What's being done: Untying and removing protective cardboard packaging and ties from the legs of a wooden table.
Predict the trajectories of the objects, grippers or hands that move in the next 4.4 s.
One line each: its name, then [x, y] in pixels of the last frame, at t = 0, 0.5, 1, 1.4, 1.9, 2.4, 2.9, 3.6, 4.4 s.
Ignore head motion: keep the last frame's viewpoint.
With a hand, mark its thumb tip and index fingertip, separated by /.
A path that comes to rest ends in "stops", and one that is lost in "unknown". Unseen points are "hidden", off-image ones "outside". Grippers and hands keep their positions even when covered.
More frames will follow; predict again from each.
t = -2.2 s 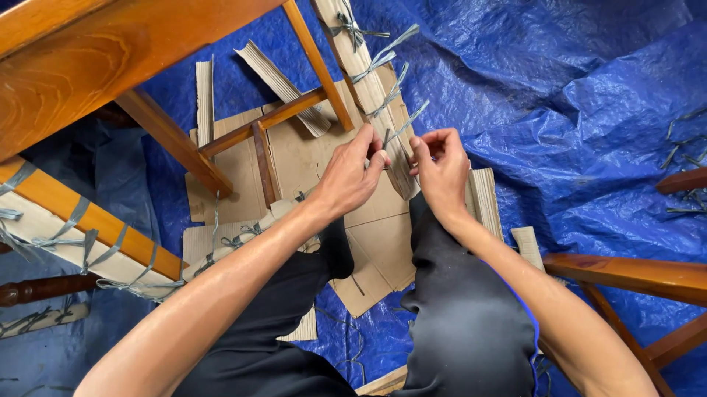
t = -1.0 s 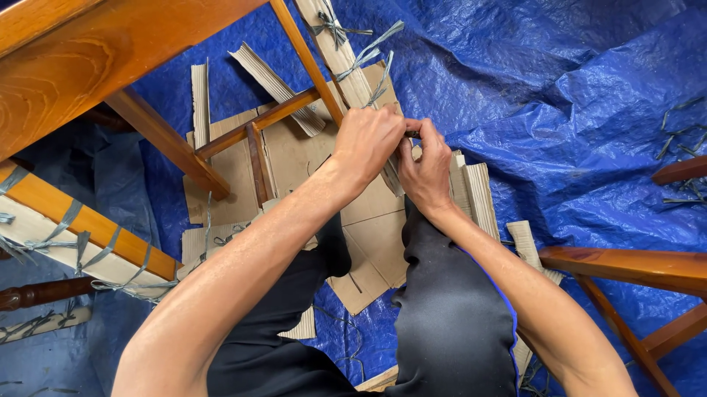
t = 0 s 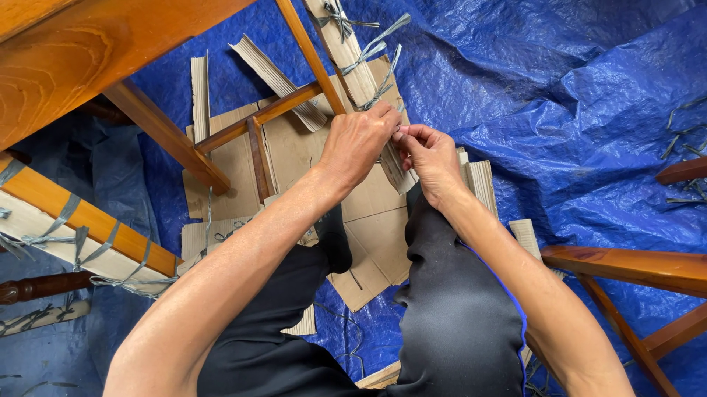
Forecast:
gray-blue plastic tie: [399, 130] [395, 131] [394, 132] [395, 134] [378, 127] stops
gray-blue plastic tie: hidden hidden hidden hidden hidden hidden hidden [429, 141] [403, 147]
left hand: [388, 130]/[386, 125] [388, 134]/[385, 129] [385, 141]/[383, 125] [381, 136]/[380, 128] [383, 136]/[392, 122] [401, 156]/[409, 146] [421, 181]/[429, 172] [372, 202]/[373, 189] [353, 170]/[357, 173]
right hand: [397, 134]/[395, 135] [401, 134]/[399, 134] [401, 135]/[398, 136] [412, 140]/[408, 139] [461, 241]/[458, 239] [526, 306]/[529, 302] [552, 306]/[558, 308] [451, 150]/[445, 148] [404, 146]/[402, 146]

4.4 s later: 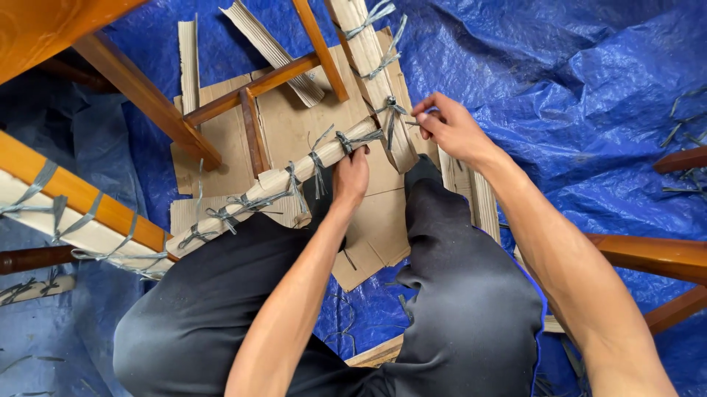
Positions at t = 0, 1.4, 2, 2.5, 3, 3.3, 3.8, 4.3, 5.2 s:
gray-blue plastic tie: [418, 121] [394, 169] [384, 172] [395, 158] [403, 154] [401, 154] [404, 159] [405, 147] [408, 143]
left hand: [362, 145]/[365, 149] [404, 193]/[397, 202] [404, 182]/[399, 192] [390, 162]/[394, 154] [409, 172]/[402, 149] [402, 171]/[397, 165] [406, 181]/[403, 175] [405, 154]/[400, 153] [396, 154]/[396, 155]
right hand: [419, 120]/[416, 120] [400, 157]/[393, 147] [399, 174]/[387, 162] [405, 161]/[403, 158] [408, 157]/[406, 155] [407, 153]/[403, 155] [410, 147]/[407, 149] [420, 157]/[414, 151] [421, 129]/[421, 134]

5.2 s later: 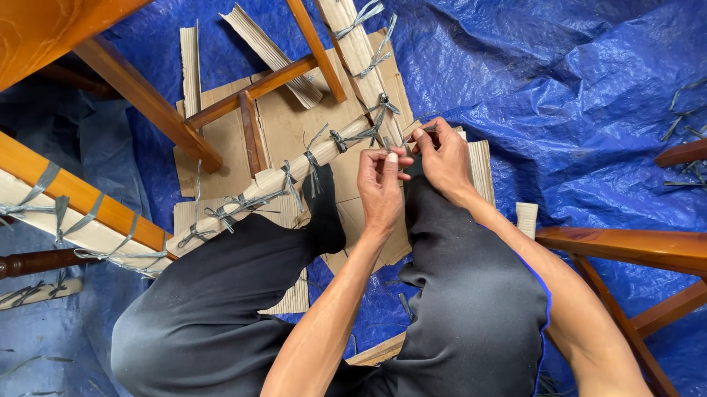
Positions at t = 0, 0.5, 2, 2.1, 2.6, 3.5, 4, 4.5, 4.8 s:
left hand: [393, 154]/[393, 156] [385, 157]/[384, 161] [384, 161]/[383, 165] [384, 161]/[383, 165] [384, 162]/[383, 165] [381, 161]/[380, 164] [381, 161]/[380, 165] [379, 155]/[378, 161] [384, 156]/[382, 158]
right hand: [417, 131]/[416, 136] [424, 127]/[425, 133] [434, 129]/[429, 131] [437, 130]/[431, 133] [424, 137]/[417, 139] [433, 128]/[430, 130] [421, 147]/[411, 148] [401, 132]/[401, 136] [406, 128]/[403, 136]

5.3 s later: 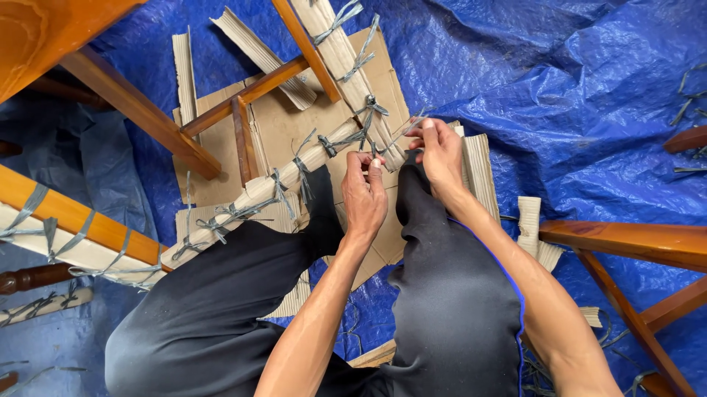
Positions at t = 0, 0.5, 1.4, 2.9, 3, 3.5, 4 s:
gray-blue plastic tie: [388, 146] [383, 148] [390, 146] [407, 127] [405, 126] [409, 125] [406, 131]
left hand: [375, 160]/[373, 162] [376, 161]/[374, 163] [382, 158]/[378, 160] [384, 142]/[385, 137] [386, 143]/[385, 143] [388, 141]/[388, 139] [385, 147]/[387, 140]
right hand: [423, 122]/[411, 128] [395, 141]/[393, 138] [402, 132]/[401, 135] [402, 132]/[399, 142] [402, 131]/[398, 141] [407, 134]/[406, 141] [401, 146]/[406, 139]

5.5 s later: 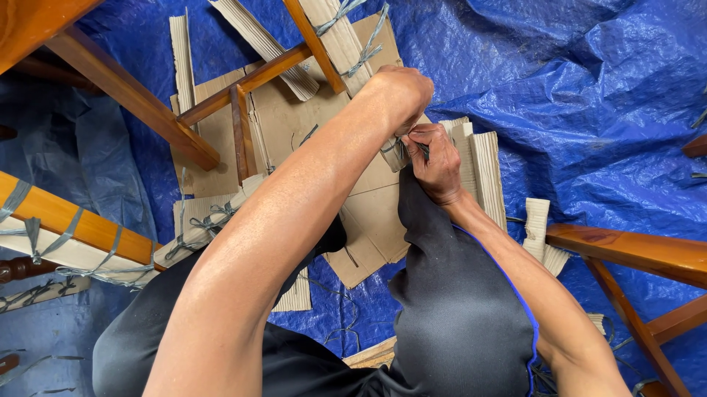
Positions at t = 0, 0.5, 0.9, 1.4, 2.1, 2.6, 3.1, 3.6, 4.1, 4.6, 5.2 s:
gray-blue plastic tie: [395, 141] [396, 140] [402, 139] [408, 137] [406, 140] [418, 129] [401, 131] [399, 144] [394, 140] [407, 161] [413, 153]
left hand: [393, 134]/[401, 117] [399, 146]/[400, 121] [394, 137]/[401, 116] [398, 140]/[406, 115] [425, 120]/[423, 106] [412, 111]/[404, 112] [376, 159]/[366, 155] [371, 173]/[364, 165] [370, 160]/[370, 156] [406, 128]/[399, 122] [410, 131]/[403, 129]
right hand: [403, 139]/[415, 137] [405, 142]/[415, 141] [404, 146]/[414, 144] [418, 128]/[425, 129] [410, 135]/[409, 125] [425, 127]/[421, 129] [409, 112]/[409, 120] [456, 139]/[455, 138] [382, 166]/[383, 151] [392, 155]/[398, 153] [406, 150]/[411, 146]

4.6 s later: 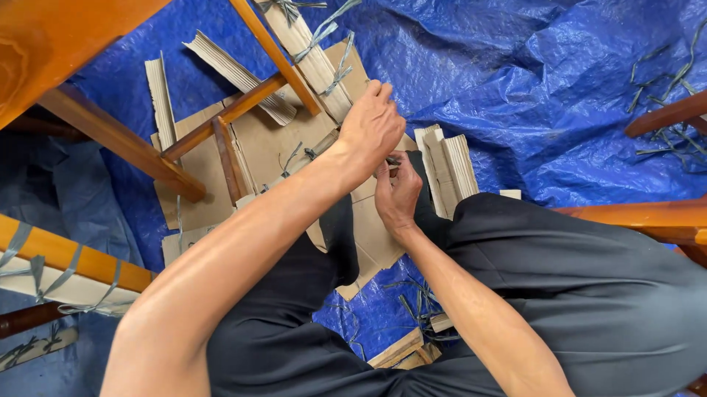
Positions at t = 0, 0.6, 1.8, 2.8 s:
left hand: [387, 133]/[381, 129] [391, 136]/[384, 136] [375, 142]/[375, 138] [375, 142]/[371, 142]
right hand: [378, 158]/[383, 156] [391, 152]/[395, 148] [386, 150]/[385, 148] [383, 151]/[383, 154]

